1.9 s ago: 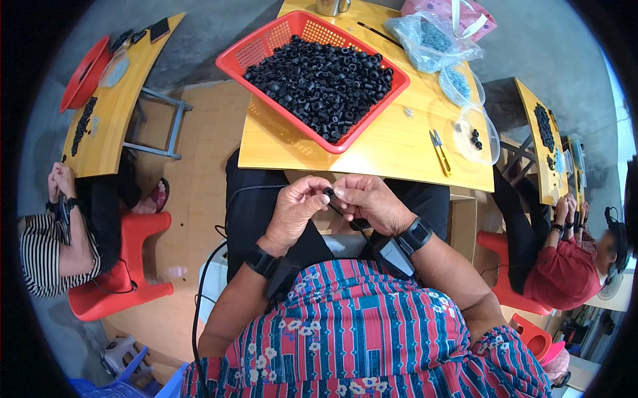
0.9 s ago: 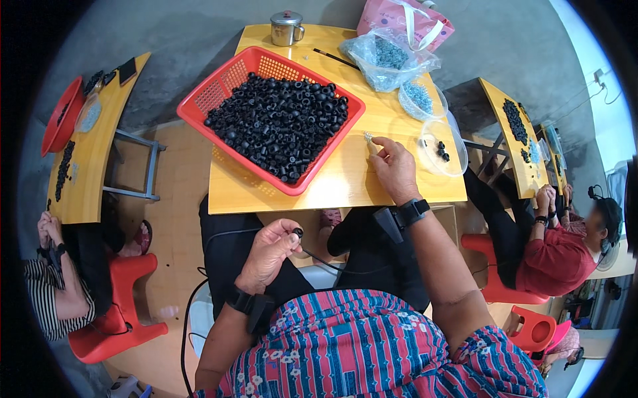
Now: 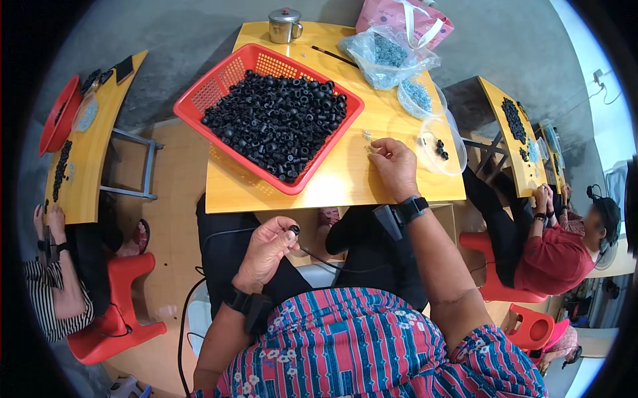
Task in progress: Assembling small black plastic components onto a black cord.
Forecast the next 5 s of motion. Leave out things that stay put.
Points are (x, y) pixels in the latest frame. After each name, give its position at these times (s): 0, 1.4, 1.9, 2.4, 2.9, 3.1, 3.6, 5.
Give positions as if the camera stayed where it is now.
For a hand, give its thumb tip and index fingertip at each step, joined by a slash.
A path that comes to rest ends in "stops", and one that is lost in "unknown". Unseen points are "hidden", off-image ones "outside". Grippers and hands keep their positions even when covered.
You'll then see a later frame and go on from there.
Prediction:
small black plastic ring: hidden hidden hidden hidden hidden hidden (305, 208) (301, 229)
tiny silver metal insert: (371, 148) (301, 232) hidden hidden hidden hidden hidden hidden
right hand: (372, 154)/(375, 149) (306, 234)/(307, 230) (310, 226)/(314, 224) (292, 163)/(288, 150) (288, 162)/(285, 149) (286, 158)/(284, 147) (309, 211)/(305, 200) (308, 223)/(300, 217)

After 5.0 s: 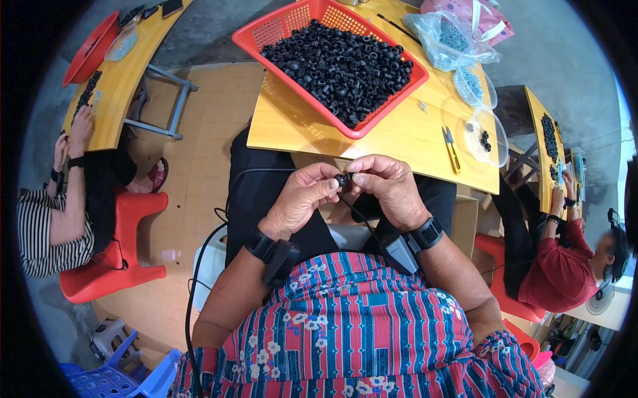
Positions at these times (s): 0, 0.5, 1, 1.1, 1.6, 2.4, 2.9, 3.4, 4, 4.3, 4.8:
left hand: (332, 182)/(338, 176) (334, 182)/(338, 176) (335, 182)/(337, 176) (336, 182)/(338, 176) (335, 182)/(338, 177) (334, 181)/(337, 175) (337, 184)/(341, 176) (339, 185)/(342, 178) (336, 184)/(340, 177) (338, 184)/(342, 177) (342, 190)/(343, 180)
right hand: (357, 177)/(349, 169) (357, 178)/(350, 170) (356, 180)/(349, 170) (355, 180)/(349, 171) (353, 181)/(349, 176) (350, 180)/(343, 172) (353, 180)/(338, 160) (355, 180)/(345, 174) (352, 178)/(342, 170) (353, 179)/(341, 165) (353, 179)/(340, 172)

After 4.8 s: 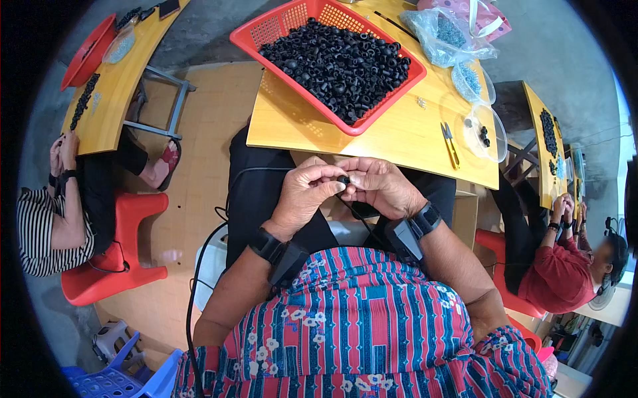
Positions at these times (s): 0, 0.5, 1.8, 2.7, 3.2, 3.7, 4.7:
left hand: (342, 187)/(343, 176) (341, 184)/(342, 173) (338, 178)/(342, 161) (337, 180)/(344, 162) (338, 176)/(345, 160) (338, 174)/(344, 158) (337, 170)/(343, 155)
right hand: (352, 175)/(340, 168) (352, 172)/(343, 184) (349, 176)/(341, 169) (399, 100)/(397, 89) (376, 105)/(374, 99) (374, 108)/(375, 96) (371, 110)/(381, 103)

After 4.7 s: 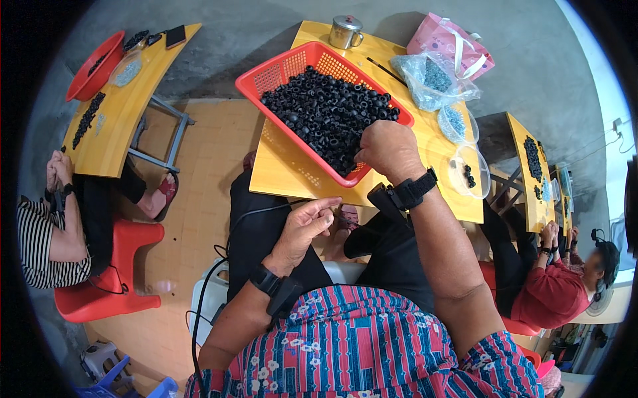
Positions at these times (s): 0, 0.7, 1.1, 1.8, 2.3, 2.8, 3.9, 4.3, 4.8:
small black plastic cap: hidden hidden (358, 149) (338, 220) (334, 217) stops
left hand: (332, 215)/(337, 200) (332, 216)/(337, 200) (331, 215)/(337, 201) (332, 223)/(337, 214) (328, 217)/(334, 209) (325, 218)/(335, 210) (328, 222)/(333, 218) stops
right hand: (363, 158)/(372, 152) (361, 157)/(364, 150) (366, 158)/(368, 148) (342, 226)/(344, 227) (341, 216)/(341, 219) (335, 228)/(330, 211) (414, 159)/(413, 157) (415, 162)/(414, 161) (413, 164)/(413, 163)

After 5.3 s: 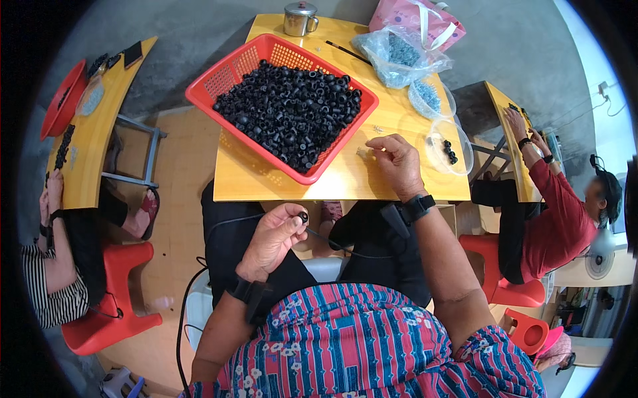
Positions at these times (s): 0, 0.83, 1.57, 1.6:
tiny silver metal insert: (366, 148) (348, 148) hidden hidden
right hand: (378, 151)/(373, 145) (354, 153)/(354, 148) (317, 217)/(316, 215) (317, 217)/(316, 216)

